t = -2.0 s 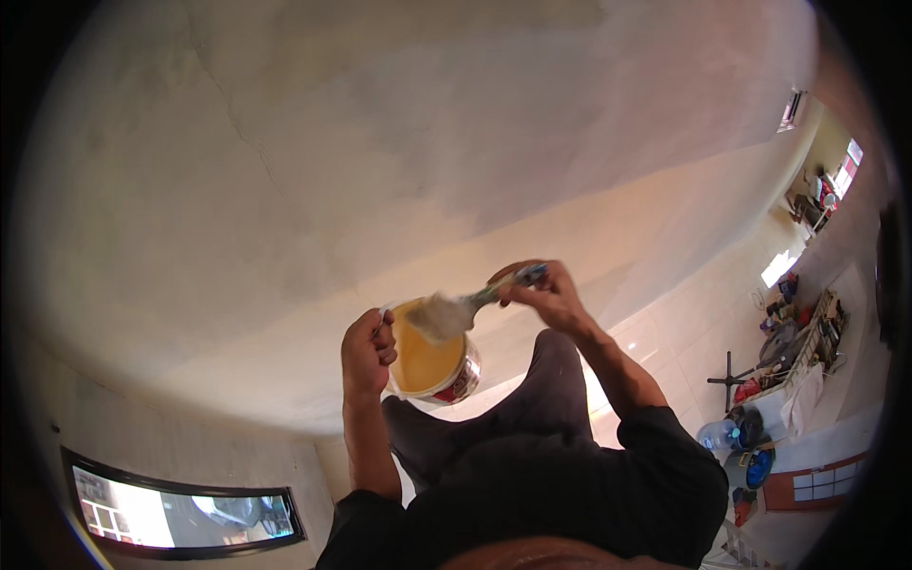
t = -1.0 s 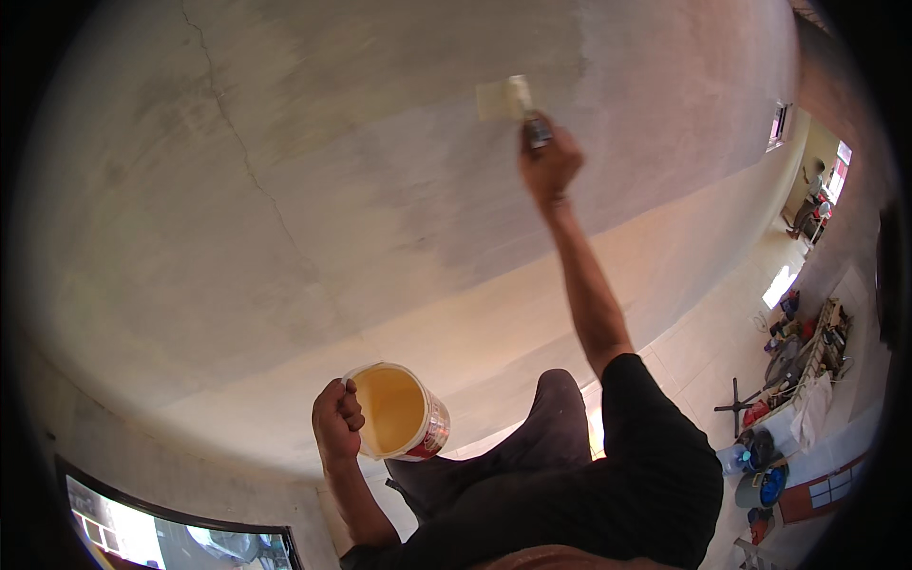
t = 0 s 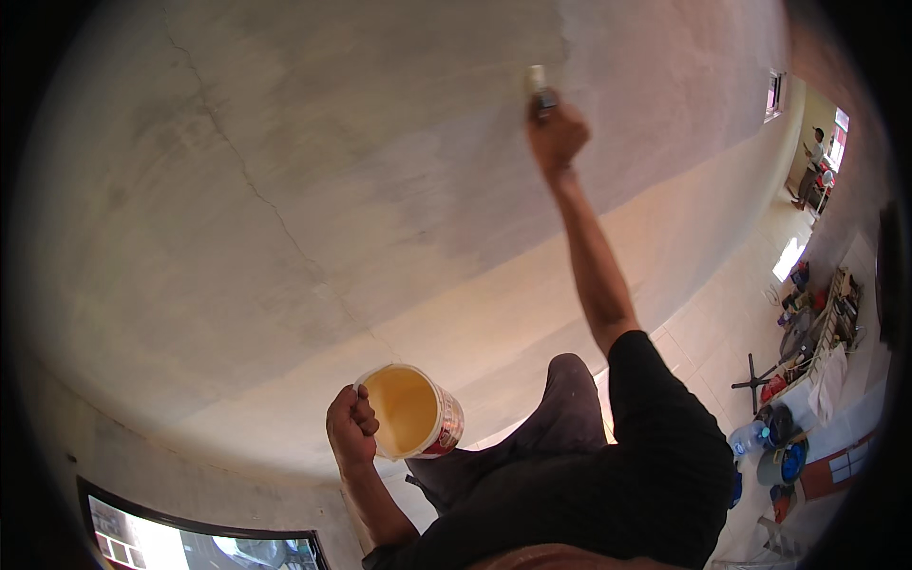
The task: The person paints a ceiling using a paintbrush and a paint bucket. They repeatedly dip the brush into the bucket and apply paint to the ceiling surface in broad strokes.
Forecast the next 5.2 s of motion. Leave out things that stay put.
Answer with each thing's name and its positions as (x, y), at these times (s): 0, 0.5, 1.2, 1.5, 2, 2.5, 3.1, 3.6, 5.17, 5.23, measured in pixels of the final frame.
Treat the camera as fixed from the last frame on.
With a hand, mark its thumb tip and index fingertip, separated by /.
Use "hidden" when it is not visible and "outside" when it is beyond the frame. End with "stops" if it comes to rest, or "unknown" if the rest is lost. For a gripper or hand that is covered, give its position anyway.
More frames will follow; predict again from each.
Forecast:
paint bucket with red label: (408, 413) (405, 421) (407, 414) (405, 429) (432, 422) (449, 410) (455, 414) (453, 415) (423, 414) (419, 412)
wide paintbrush: (540, 90) (374, 141) (511, 245) (439, 382) (446, 401) (443, 384) (444, 382) (447, 397) (510, 284) (522, 255)
left hand: (348, 391)/(361, 395) (341, 394)/(354, 401) (358, 388)/(375, 396) (371, 379)/(390, 388) (397, 376)/(414, 384) (398, 377)/(415, 385) (399, 375)/(413, 383) (400, 375)/(414, 382) (360, 384)/(375, 391) (353, 386)/(367, 393)
right hand: (527, 98)/(538, 96) (389, 141)/(392, 132) (552, 229)/(544, 220) (452, 373)/(443, 362) (452, 404)/(460, 397) (460, 392)/(450, 381) (455, 388)/(451, 376) (456, 401)/(457, 388) (540, 287)/(534, 278) (556, 253)/(550, 243)

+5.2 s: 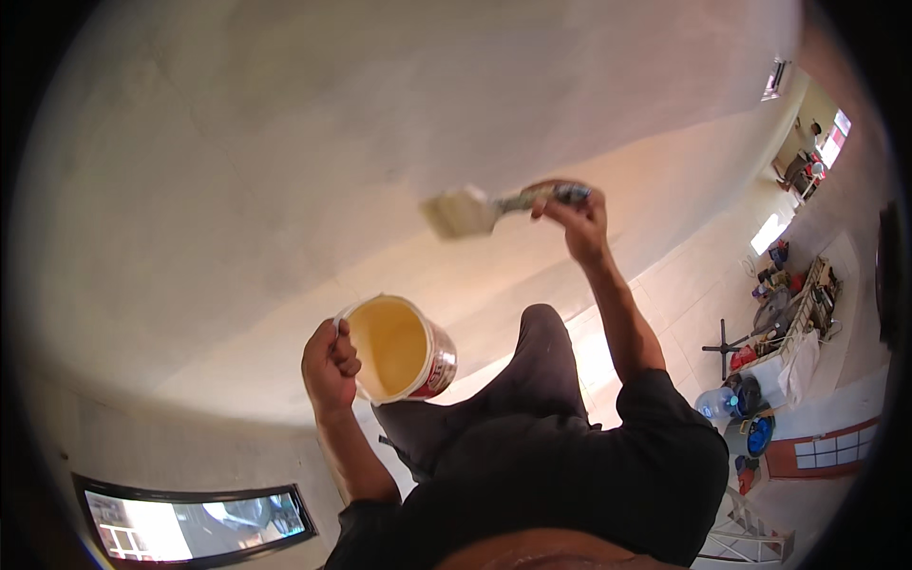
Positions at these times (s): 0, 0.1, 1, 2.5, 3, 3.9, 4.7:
paint bucket with red label: (398, 351) (394, 348) (368, 366) (370, 377) (367, 370) stops
wide paintbrush: (499, 207) (514, 175) (442, 78) (580, 71) (490, 43) (644, 70) (568, 67)
left hand: (329, 317)/(345, 325) (321, 319)/(337, 326) (292, 349)/(307, 354) (286, 359)/(300, 363) (288, 357)/(304, 362) (289, 359)/(306, 364) (280, 352)/(296, 359)
right hand: (532, 211)/(525, 201) (551, 176)/(545, 165) (438, 99)/(446, 82) (595, 78)/(596, 76) (474, 61)/(489, 47) (642, 71)/(646, 70) (585, 74)/(585, 71)

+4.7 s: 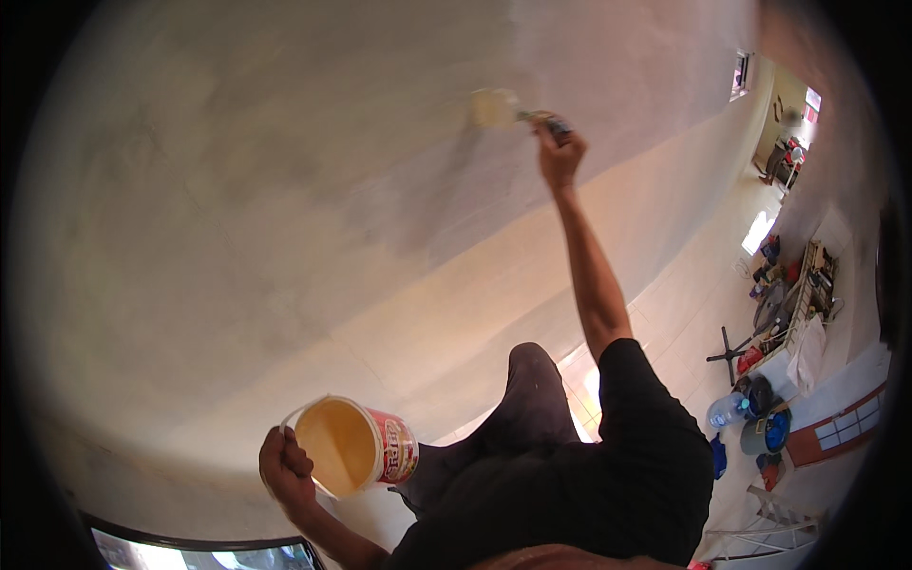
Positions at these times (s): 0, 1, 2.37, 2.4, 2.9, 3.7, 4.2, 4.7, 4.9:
paint bucket with red label: (352, 446) (355, 487) (385, 451) (385, 451) (372, 441) (370, 431) (347, 440) (357, 441) (359, 443)
wide paintbrush: (520, 115) (378, 439) (366, 415) (366, 413) (370, 432) (432, 304) (544, 135) (316, 245) (325, 241)
left hand: (270, 432)/(285, 437) (307, 427)/(332, 440) (320, 416)/(338, 424) (320, 416)/(338, 425) (311, 408)/(329, 418) (306, 407)/(320, 415) (277, 421)/(293, 427) stops
right hand: (538, 120)/(538, 116) (382, 441)/(386, 431) (385, 423)/(378, 407) (385, 422)/(377, 406) (386, 433)/(387, 418) (474, 304)/(467, 289) (562, 142)/(564, 139) (322, 262)/(324, 245) (336, 252)/(339, 235)

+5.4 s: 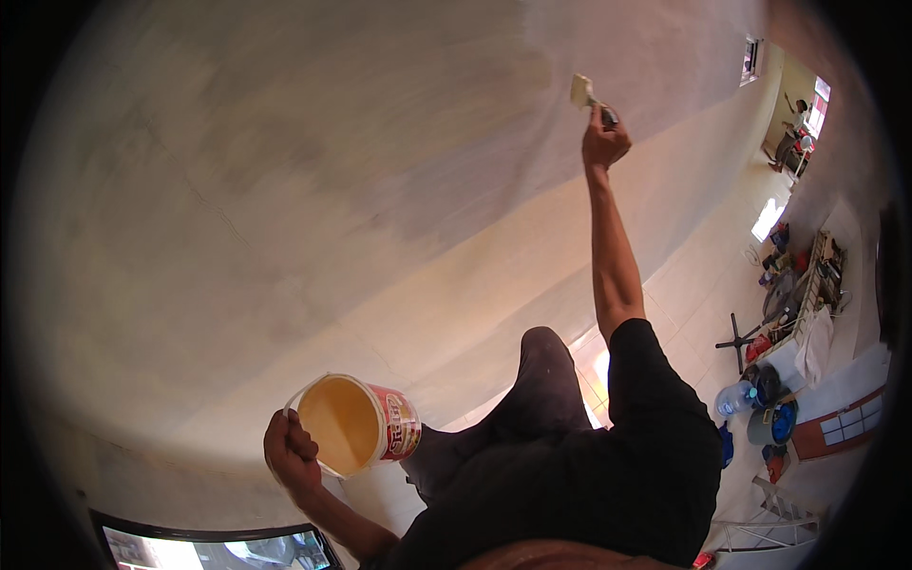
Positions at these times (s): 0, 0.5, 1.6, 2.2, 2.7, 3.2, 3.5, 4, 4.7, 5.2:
paint bucket with red label: (355, 425) (357, 429) (333, 434) (356, 444) (360, 420) (375, 414) (378, 417) (372, 414) (345, 438) (342, 432)
wide paintbrush: (593, 103) (331, 241) (381, 323) (386, 396) (373, 393) (365, 401) (363, 389) (370, 411) (377, 390) (360, 421)
left hand: (274, 415)/(290, 421) (274, 416)/(288, 418) (273, 385)/(296, 395) (308, 381)/(334, 393) (314, 379)/(336, 387) (304, 384)/(324, 389) (302, 387)/(322, 396) (310, 387)/(329, 395) (314, 389)/(336, 398) (303, 397)/(322, 405)
right hand: (594, 106)/(597, 106) (345, 254)/(342, 239) (406, 284)/(392, 276) (394, 401)/(394, 389) (381, 395)/(375, 388) (374, 400)/(379, 385) (374, 396)/(377, 387) (376, 407)/(381, 395) (381, 393)/(363, 382) (365, 411)/(367, 407)

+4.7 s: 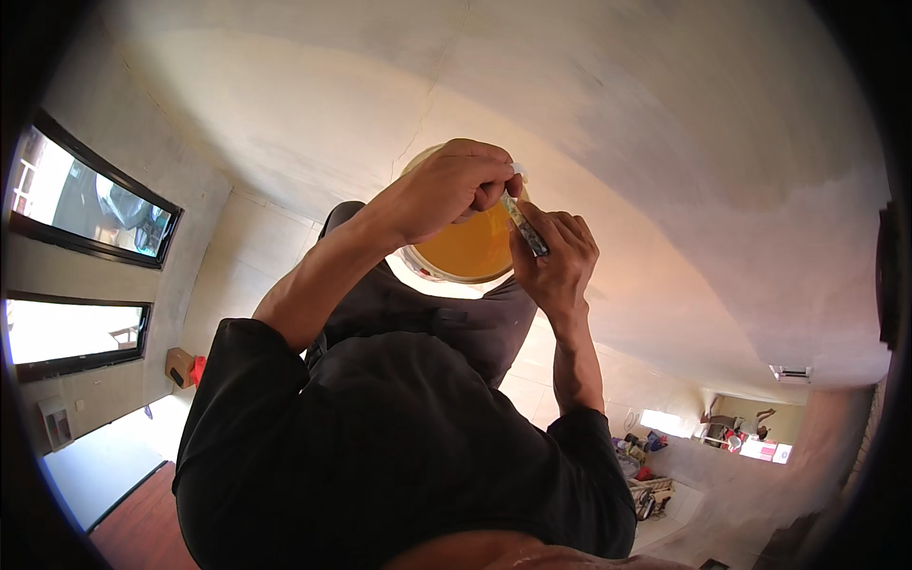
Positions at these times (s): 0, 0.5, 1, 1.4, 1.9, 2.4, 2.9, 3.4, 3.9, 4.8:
paint bucket with red label: (460, 232) (473, 226) (468, 225) (480, 229) (485, 235) (485, 239) (442, 229) (450, 228) (439, 226) (463, 236)
wide paintbrush: (522, 224) (479, 229) (487, 200) (471, 232) (696, 217) (712, 229) (623, 114) (737, 269) (696, 207) (613, 122)
left hand: (504, 161)/(507, 193) (483, 151)/(485, 180) (454, 144)/(456, 170) (465, 139)/(468, 167) (458, 126)/(462, 161) (443, 125)/(449, 159) (398, 108)/(413, 135) (402, 108)/(412, 130) (386, 96)/(399, 116) (413, 118)/(424, 146)
right hand: (517, 228)/(525, 206) (502, 230)/(496, 224) (482, 227)/(491, 207) (484, 244)/(488, 226) (702, 250)/(704, 239) (701, 238)/(704, 243) (612, 123)/(633, 120) (734, 272)/(733, 274) (696, 227)/(699, 226) (599, 148)/(620, 141)

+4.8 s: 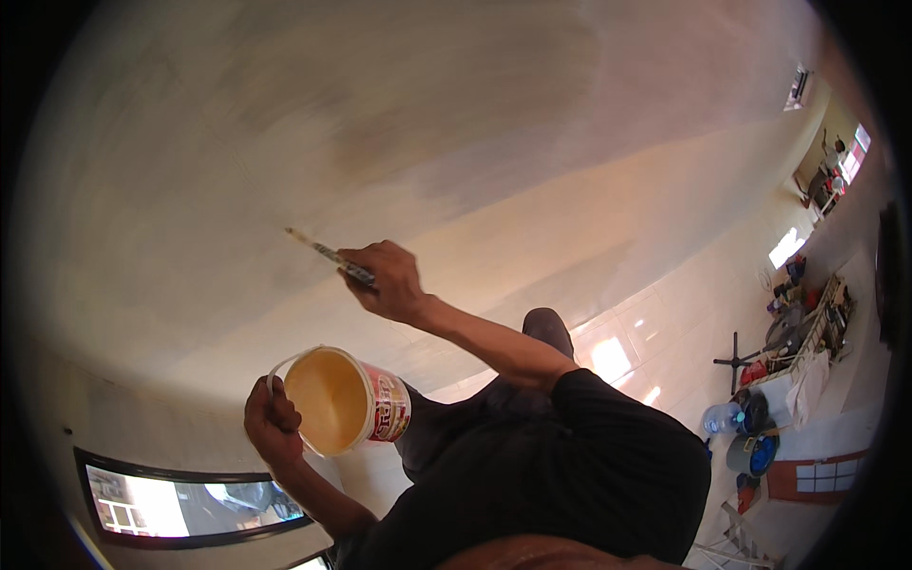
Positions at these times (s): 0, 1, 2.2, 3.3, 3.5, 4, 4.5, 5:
paint bucket with red label: (343, 400) (315, 428) (343, 386) (333, 401) (329, 395) (343, 392) stops
wide paintbrush: (329, 254) (361, 379) (346, 386) (347, 360) (348, 365) (369, 378) (458, 209) (587, 162)
left hand: (255, 382)/(275, 385) (284, 367)/(312, 376) (287, 350)/(310, 359) (284, 353)/(308, 364) (283, 355)/(307, 366) (281, 348)/(302, 359) (263, 360)/(287, 366) (244, 372)/(270, 374)
right hand: (347, 273)/(345, 256) (364, 382)/(362, 376) (354, 389)/(350, 370) (361, 370)/(356, 354) (361, 375)/(352, 363) (389, 378)/(387, 361) (477, 219)/(479, 208) (590, 171)/(595, 170)

